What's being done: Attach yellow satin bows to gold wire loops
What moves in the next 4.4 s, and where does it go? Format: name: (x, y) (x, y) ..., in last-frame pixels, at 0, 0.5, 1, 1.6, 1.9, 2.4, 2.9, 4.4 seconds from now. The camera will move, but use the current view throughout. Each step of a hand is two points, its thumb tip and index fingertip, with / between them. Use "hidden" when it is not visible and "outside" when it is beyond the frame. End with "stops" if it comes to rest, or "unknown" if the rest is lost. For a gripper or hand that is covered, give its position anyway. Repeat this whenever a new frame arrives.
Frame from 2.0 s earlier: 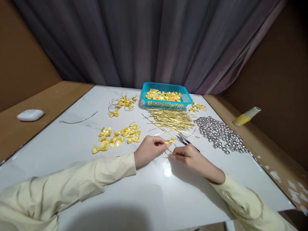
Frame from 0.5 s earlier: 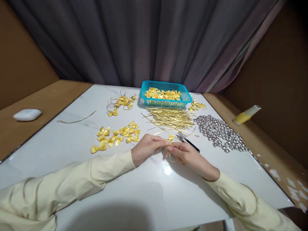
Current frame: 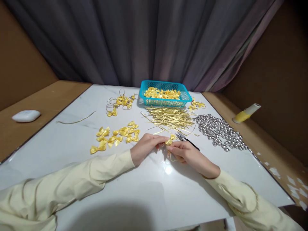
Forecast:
yellow satin bow with gold wire loop: (170, 140) (168, 137) (166, 135) (165, 133) (163, 133) (163, 132) (164, 133) (165, 144)
left hand: (169, 139)/(168, 147) (171, 136)/(169, 143) (168, 134)/(167, 138) (166, 131)/(165, 135) (165, 130)/(164, 134) (163, 129)/(163, 135) (164, 130)/(163, 135) (166, 144)/(166, 147)
right hand: (168, 147)/(171, 156) (168, 145)/(171, 155) (170, 144)/(172, 150) (166, 148)/(175, 153) (166, 145)/(172, 148) (167, 147)/(168, 153) (166, 151)/(171, 158) (166, 138)/(176, 148)

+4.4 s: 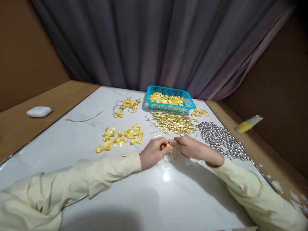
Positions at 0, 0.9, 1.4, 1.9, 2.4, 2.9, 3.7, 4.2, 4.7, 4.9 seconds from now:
yellow satin bow with gold wire loop: (169, 148) (171, 149) (170, 148) (172, 149) (174, 148) (175, 147) (170, 138) (168, 137) (167, 136) (170, 138)
left hand: (170, 148)/(170, 151) (172, 149)/(172, 153) (171, 148)/(169, 153) (173, 150)/(171, 155) (174, 151)/(173, 153) (174, 148)/(172, 151) (170, 137)/(167, 141) (169, 135)/(167, 138) (169, 134)/(167, 137) (172, 137)/(169, 140)
right hand: (171, 143)/(180, 152) (174, 143)/(180, 150) (170, 144)/(176, 151) (174, 145)/(179, 152) (175, 153)/(179, 148) (173, 153)/(177, 152) (172, 152)/(177, 155) (175, 150)/(175, 153) (174, 147)/(176, 144) (170, 148)/(172, 149)

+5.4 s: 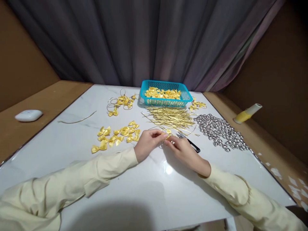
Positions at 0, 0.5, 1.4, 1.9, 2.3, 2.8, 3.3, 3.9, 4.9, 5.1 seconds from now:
yellow satin bow with gold wire loop: (168, 133) (169, 133) (168, 133) (167, 132) (167, 133) (169, 141) (172, 142) (173, 147) (175, 169) (174, 171)
left hand: (169, 135)/(168, 138) (169, 136)/(169, 137) (169, 133)/(167, 140) (171, 134)/(168, 137) (170, 135)/(167, 138) (172, 142)/(169, 146) (175, 144)/(171, 146) (176, 149)/(173, 151) (177, 176)/(173, 174) (175, 178)/(171, 176)
right hand: (167, 142)/(166, 147) (167, 139)/(166, 148) (168, 140)/(170, 148) (167, 139)/(171, 148) (172, 136)/(173, 136) (172, 137)/(177, 145) (177, 128)/(184, 141) (177, 134)/(174, 134) (186, 184)/(165, 155) (177, 173)/(164, 160)

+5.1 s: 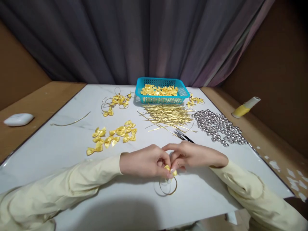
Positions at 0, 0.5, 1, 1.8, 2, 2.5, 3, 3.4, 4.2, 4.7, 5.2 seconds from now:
yellow satin bow with gold wire loop: (171, 171) (170, 170) (174, 184) (173, 182) (172, 182) (174, 176) (177, 175) (178, 175) (179, 165) (178, 164) (176, 165)
needle with thin thread: hidden hidden (180, 144) (180, 142) (180, 142) (182, 140) (183, 140) (182, 138) (180, 135) (175, 133) hidden
left hand: (172, 178)/(168, 176) (174, 177)/(168, 175) (176, 192)/(171, 188) (174, 189)/(169, 184) (173, 189)/(168, 185) (177, 184)/(170, 180) (181, 183)/(173, 177) (182, 181)/(174, 176) (179, 165)/(179, 169) (177, 164)/(178, 166) (176, 165)/(178, 167)
right hand: (174, 173)/(161, 159) (185, 163)/(178, 168) (190, 137)/(187, 139) (190, 134)/(186, 135) (189, 134)/(186, 135) (192, 133)/(188, 134) (194, 132)/(189, 132) (193, 133)/(189, 133) (189, 128)/(186, 130) (182, 125)/(179, 127) (191, 142)/(190, 141)

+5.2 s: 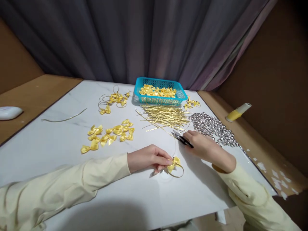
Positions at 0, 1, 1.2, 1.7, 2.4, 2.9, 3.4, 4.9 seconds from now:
yellow satin bow with gold wire loop: (173, 164) (169, 169) (169, 170) (168, 168) (170, 167) (170, 169) (169, 171) (167, 170)
black thread snips: (183, 139) (214, 154) (185, 162) (181, 149) (200, 154) (184, 165) (184, 169) (181, 168)
left hand: (173, 164)/(175, 167) (171, 166)/(174, 161) (171, 168)/(170, 159) (170, 169)/(173, 166) (172, 163)/(175, 165) (172, 162)/(174, 166) (172, 161)/(174, 165) (173, 161)/(177, 166)
right hand: (188, 143)/(187, 143) (204, 156)/(203, 148) (181, 167)/(177, 159) (176, 155)/(188, 158) (196, 155)/(196, 161) (187, 164)/(193, 176) (180, 171)/(183, 178) (175, 169)/(184, 175)

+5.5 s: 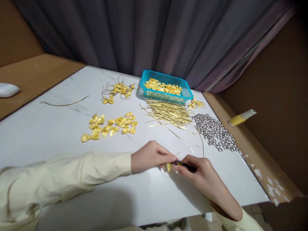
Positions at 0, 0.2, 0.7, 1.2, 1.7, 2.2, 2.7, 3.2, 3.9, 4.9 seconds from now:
yellow satin bow with gold wire loop: (169, 167) (169, 166) (169, 166) (169, 167) (173, 170) (175, 168) (179, 166) (179, 161) (183, 148) (171, 147)
black thread snips: (184, 166) (184, 165) (184, 165) (184, 165) (185, 165) (203, 152) (200, 151) (194, 146) (194, 146) hidden
left hand: (177, 159)/(179, 163) (177, 158)/(179, 162) (178, 158)/(179, 164) (177, 158)/(179, 163) (177, 157)/(178, 163) (162, 137)/(160, 138) (182, 160)/(182, 162) (179, 156)/(181, 158) (184, 143)/(180, 145) (177, 139)/(176, 141)
right hand: (177, 166)/(185, 174) (177, 166)/(186, 173) (178, 166)/(186, 173) (177, 167)/(186, 173) (178, 165)/(186, 173) (196, 153)/(201, 155) (198, 160)/(195, 154) (191, 158)/(187, 160) (201, 141)/(193, 142) (183, 137)/(179, 136)

